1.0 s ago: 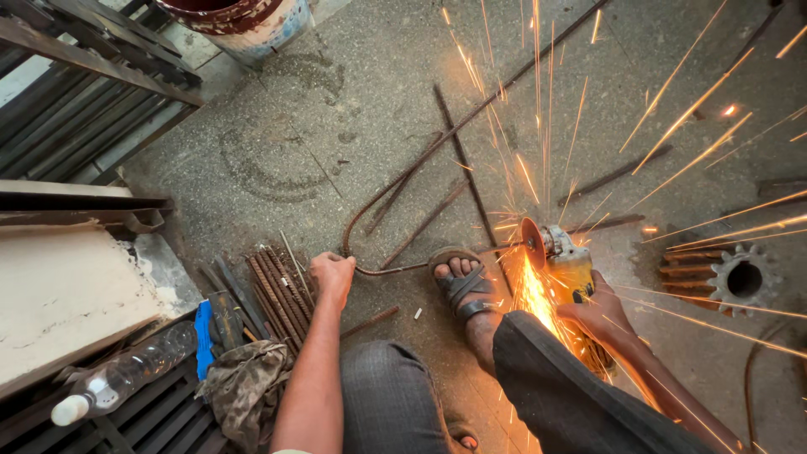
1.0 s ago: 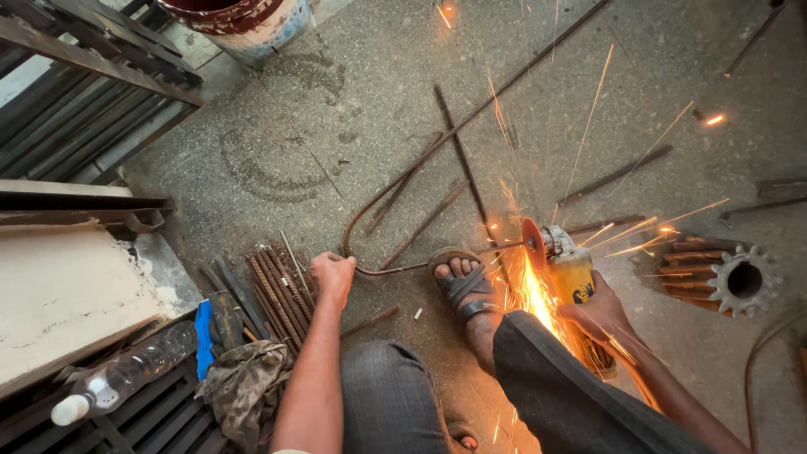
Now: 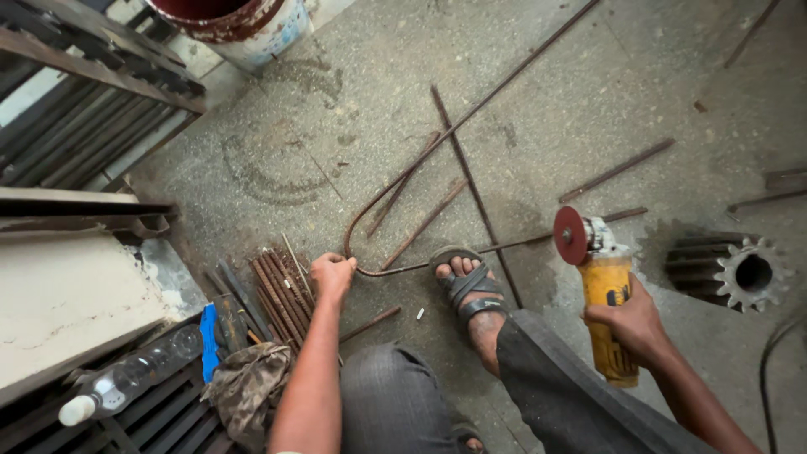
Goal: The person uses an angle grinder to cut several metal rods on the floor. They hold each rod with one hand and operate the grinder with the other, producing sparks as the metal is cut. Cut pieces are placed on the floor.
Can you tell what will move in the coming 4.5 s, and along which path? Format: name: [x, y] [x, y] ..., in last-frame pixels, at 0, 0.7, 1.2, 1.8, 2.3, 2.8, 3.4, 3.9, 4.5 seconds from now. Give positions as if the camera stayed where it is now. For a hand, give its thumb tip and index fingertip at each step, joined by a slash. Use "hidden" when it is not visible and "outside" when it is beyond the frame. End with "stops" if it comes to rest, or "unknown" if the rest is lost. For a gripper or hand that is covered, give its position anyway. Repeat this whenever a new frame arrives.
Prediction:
yellow angle grinder: [607, 293] [659, 302] [661, 298] [718, 362] [707, 408] outside [654, 444] [644, 427] [651, 416]
long bent metal rod: [422, 156] [440, 133] [449, 136] [458, 156] [507, 231] [527, 265] [531, 275] [525, 275] [525, 264]
left hand: [354, 261]/[344, 261] [365, 249]/[358, 250] [373, 251]/[363, 251] [388, 264]/[383, 270] [464, 347]/[454, 354] [499, 372]/[489, 375] [504, 374]/[493, 371] [500, 370]/[491, 370] [495, 366]/[482, 359]
right hand: [587, 311]/[606, 286] [638, 320]/[659, 300] [640, 319]/[661, 298] [685, 376]/[707, 360] [678, 426]/[701, 406] outside/[687, 435] outside/[656, 414] outside/[644, 403] [635, 448]/[655, 390]

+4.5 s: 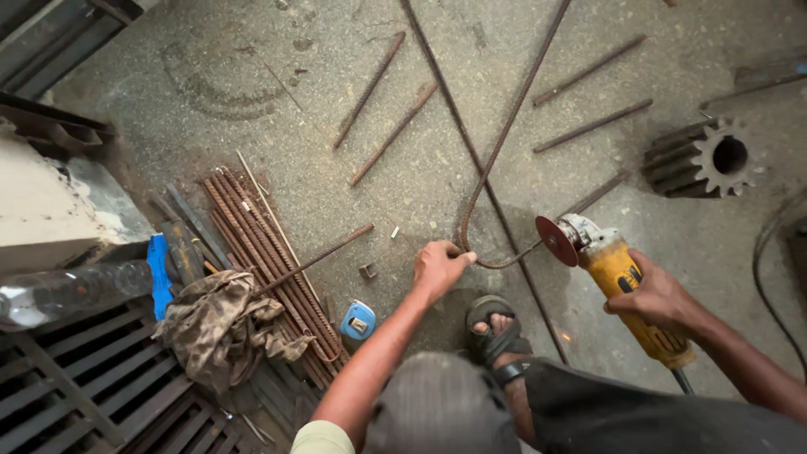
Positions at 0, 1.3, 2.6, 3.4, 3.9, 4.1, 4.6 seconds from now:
yellow angle grinder: [618, 277] [599, 281] [589, 264] stops
long bent metal rod: [494, 154] [495, 138] stops
left hand: [472, 257]/[460, 256] [471, 212]/[455, 215] stops
right hand: [605, 305]/[621, 257] [597, 306]/[605, 260] [586, 295]/[595, 246] [589, 291]/[592, 250] [590, 289]/[591, 251] [587, 290]/[587, 249] [595, 293]/[592, 250]

